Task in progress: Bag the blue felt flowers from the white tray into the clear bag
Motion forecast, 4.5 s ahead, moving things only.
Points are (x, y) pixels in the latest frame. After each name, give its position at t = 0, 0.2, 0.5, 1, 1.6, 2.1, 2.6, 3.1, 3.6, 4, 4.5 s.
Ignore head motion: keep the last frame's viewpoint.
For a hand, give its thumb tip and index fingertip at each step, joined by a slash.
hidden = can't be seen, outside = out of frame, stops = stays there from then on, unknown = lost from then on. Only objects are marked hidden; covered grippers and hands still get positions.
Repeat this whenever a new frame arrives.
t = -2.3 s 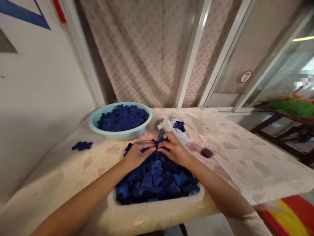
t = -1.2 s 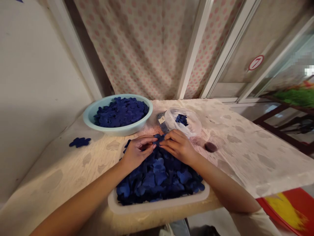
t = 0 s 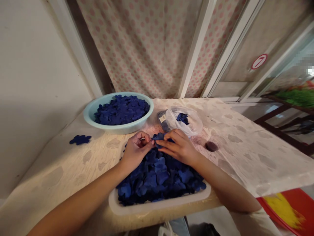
small stack of blue felt flowers: (158, 138) (159, 139) (161, 141) (165, 137) (160, 138) stops
left hand: (156, 142)/(148, 144) (158, 143)/(150, 143) (162, 146)/(162, 147) (151, 136)/(153, 138) (157, 143)/(159, 150) (156, 140)/(155, 150) (157, 141)/(158, 149) (159, 143)/(158, 150) (161, 145)/(160, 152) (160, 145)/(156, 153) (161, 145)/(161, 154)
right hand: (162, 150)/(157, 143) (165, 145)/(161, 145) (165, 147)/(169, 151) (162, 151)/(167, 150) (165, 145)/(163, 145) (162, 154)/(167, 150) (161, 154)/(160, 145) (163, 150)/(165, 148) (165, 148)/(165, 147) (162, 157)/(164, 153) (162, 152)/(161, 145)

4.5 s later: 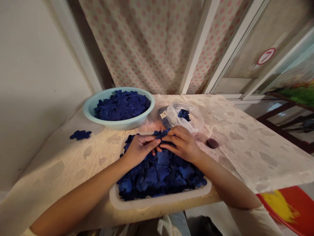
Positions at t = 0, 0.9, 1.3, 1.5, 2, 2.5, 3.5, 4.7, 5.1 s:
small stack of blue felt flowers: (160, 136) (166, 135) (159, 135) (160, 135) (159, 135) (161, 138) (159, 136) (161, 140) (172, 128)
left hand: (162, 141)/(161, 151) (153, 134)/(153, 139) (162, 142)/(162, 150) (162, 142)/(163, 147) (161, 143)/(160, 150) (164, 148)/(163, 149) (161, 143)/(160, 150) (162, 144)/(158, 147) (158, 137)/(158, 140)
right hand: (163, 148)/(162, 141) (161, 152)/(169, 148) (163, 147)/(161, 140) (165, 143)/(162, 141) (165, 143)/(160, 139) (165, 145)/(168, 146) (165, 143)/(161, 141) (162, 145)/(164, 140) (173, 130)/(178, 138)

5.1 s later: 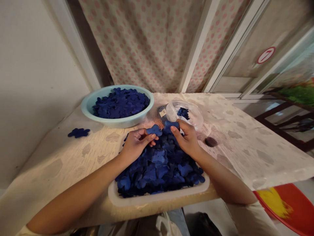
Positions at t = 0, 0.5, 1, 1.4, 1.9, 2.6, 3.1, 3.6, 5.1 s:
small stack of blue felt flowers: (171, 126) (161, 139) (159, 136) (165, 134) (161, 137) (176, 123) (174, 126) hidden hidden
left hand: (157, 135)/(157, 138) (160, 143)/(156, 148) (162, 146)/(155, 149) (161, 143)/(158, 138) (160, 140)/(157, 143) (160, 149)/(165, 144) (156, 141)/(157, 133) (158, 140)/(150, 121) (160, 147)/(163, 147)
right hand: (172, 128)/(177, 136) (160, 146)/(163, 139) (164, 135)/(168, 139) (170, 131)/(171, 134) (163, 142)/(165, 139) (182, 124)/(183, 133) (180, 126)/(183, 135) (180, 133)/(179, 137) (191, 130)/(178, 133)

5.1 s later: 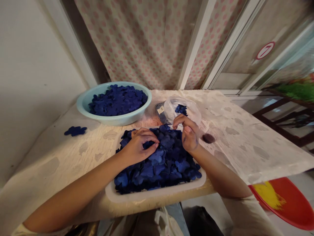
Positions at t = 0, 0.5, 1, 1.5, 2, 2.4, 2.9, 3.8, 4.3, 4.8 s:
left hand: (157, 144)/(160, 144) (150, 135)/(153, 134) (162, 161)/(159, 153) (159, 150)/(156, 152) (140, 171)/(147, 136) (148, 180)/(156, 156) (149, 162)/(156, 156) (135, 171)/(144, 142) (141, 196)/(155, 176) (138, 174)/(151, 159)
right hand: (187, 126)/(175, 129) (162, 131)/(163, 134) (169, 127)/(172, 134) (168, 129)/(164, 132) (173, 171)/(161, 138) (167, 180)/(158, 146) (173, 177)/(162, 136) (193, 113)/(190, 113) (176, 109)/(177, 107) (179, 112)/(179, 108)

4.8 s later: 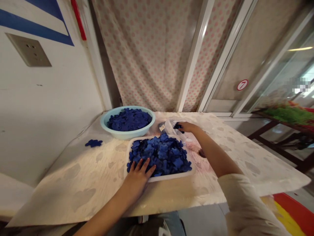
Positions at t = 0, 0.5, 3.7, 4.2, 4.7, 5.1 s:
left hand: (144, 178)/(155, 167) (162, 172)/(160, 143) (153, 160)/(147, 141) unknown
right hand: (178, 129)/(178, 127) (162, 167)/(161, 145) (163, 162)/(163, 139) unknown

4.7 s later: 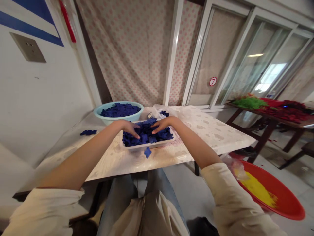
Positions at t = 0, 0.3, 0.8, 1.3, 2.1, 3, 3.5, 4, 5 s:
single blue felt flower: (148, 152) (148, 152) (142, 168) (138, 180) hidden hidden hidden hidden hidden
left hand: (141, 139)/(141, 130) (142, 126)/(138, 121) (142, 134)/(139, 128) (142, 135)/(139, 128) (129, 146)/(131, 126) (131, 127)/(131, 116) (127, 122)/(130, 121) (161, 155)/(163, 148) (148, 123)/(151, 128)
right hand: (153, 134)/(153, 128) (151, 121)/(155, 122) unknown

